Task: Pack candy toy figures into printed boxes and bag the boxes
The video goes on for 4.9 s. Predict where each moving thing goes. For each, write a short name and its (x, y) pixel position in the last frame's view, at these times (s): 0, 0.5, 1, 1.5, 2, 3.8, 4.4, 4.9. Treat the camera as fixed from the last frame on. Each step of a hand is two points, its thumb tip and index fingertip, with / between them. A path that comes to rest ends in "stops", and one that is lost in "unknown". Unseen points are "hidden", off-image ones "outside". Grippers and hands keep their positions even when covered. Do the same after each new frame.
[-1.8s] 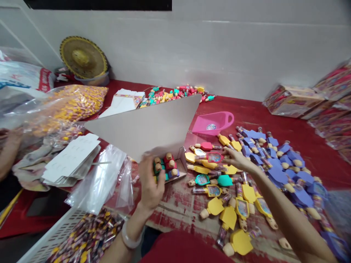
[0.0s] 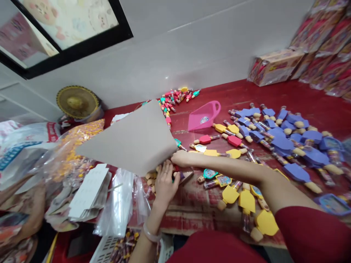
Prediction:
printed candy toy box: (159, 167) (160, 168) (159, 168) (163, 168) (163, 166) (178, 189) (171, 162) (172, 163)
red candy toy: (205, 140) (204, 140) (180, 163) hidden hidden hidden hidden hidden
left hand: (176, 174)/(173, 164) (176, 174)/(173, 162) (176, 174)/(173, 163) (185, 167)/(185, 164) (185, 164)/(183, 164) (147, 198)/(145, 183) (157, 183)/(158, 178) (157, 184)/(160, 178)

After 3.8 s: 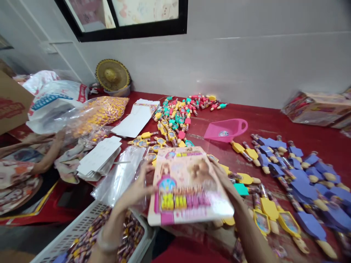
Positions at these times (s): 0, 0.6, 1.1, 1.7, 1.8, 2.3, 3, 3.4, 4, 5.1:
printed candy toy box: (188, 186) (181, 160) (181, 161) (176, 159) (178, 161) (181, 161) (183, 159) (179, 175) (187, 184) (197, 185)
clear plastic bag: hidden hidden hidden hidden hidden hidden hidden hidden (122, 180) (167, 155)
left hand: (159, 182)/(158, 167) (162, 173)/(164, 169) (161, 174)/(165, 170) (160, 145)/(160, 136) (174, 146)/(174, 138) (183, 152)/(180, 142) (180, 165)/(178, 142) (178, 173)/(167, 173) (141, 180)/(142, 183) (168, 146)/(163, 148)

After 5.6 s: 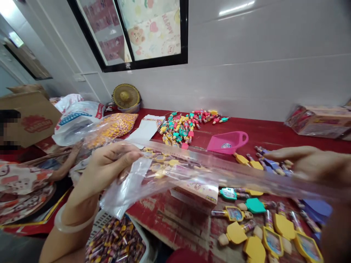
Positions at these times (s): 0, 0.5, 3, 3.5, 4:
clear plastic bag: (184, 175) (199, 179) (182, 218) (187, 206) (193, 195)
left hand: (138, 154)/(140, 157) (147, 140)/(142, 126) unknown

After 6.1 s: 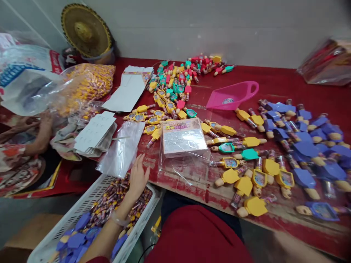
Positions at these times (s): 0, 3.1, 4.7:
printed candy toy box: (184, 139) outside hidden
clear plastic bag: (184, 148) outside hidden
flat printed box blank: (129, 89) hidden (121, 84)
left hand: (147, 167)/(144, 155) (279, 190)/(281, 187) (138, 102)/(134, 100)
right hand: (238, 192)/(237, 185) outside unknown

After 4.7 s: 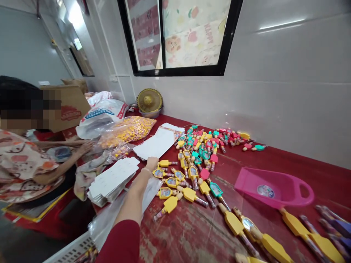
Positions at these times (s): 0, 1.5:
flat printed box blank: (159, 142) (228, 192)
left hand: (166, 160)/(164, 156) (201, 185)/(191, 179)

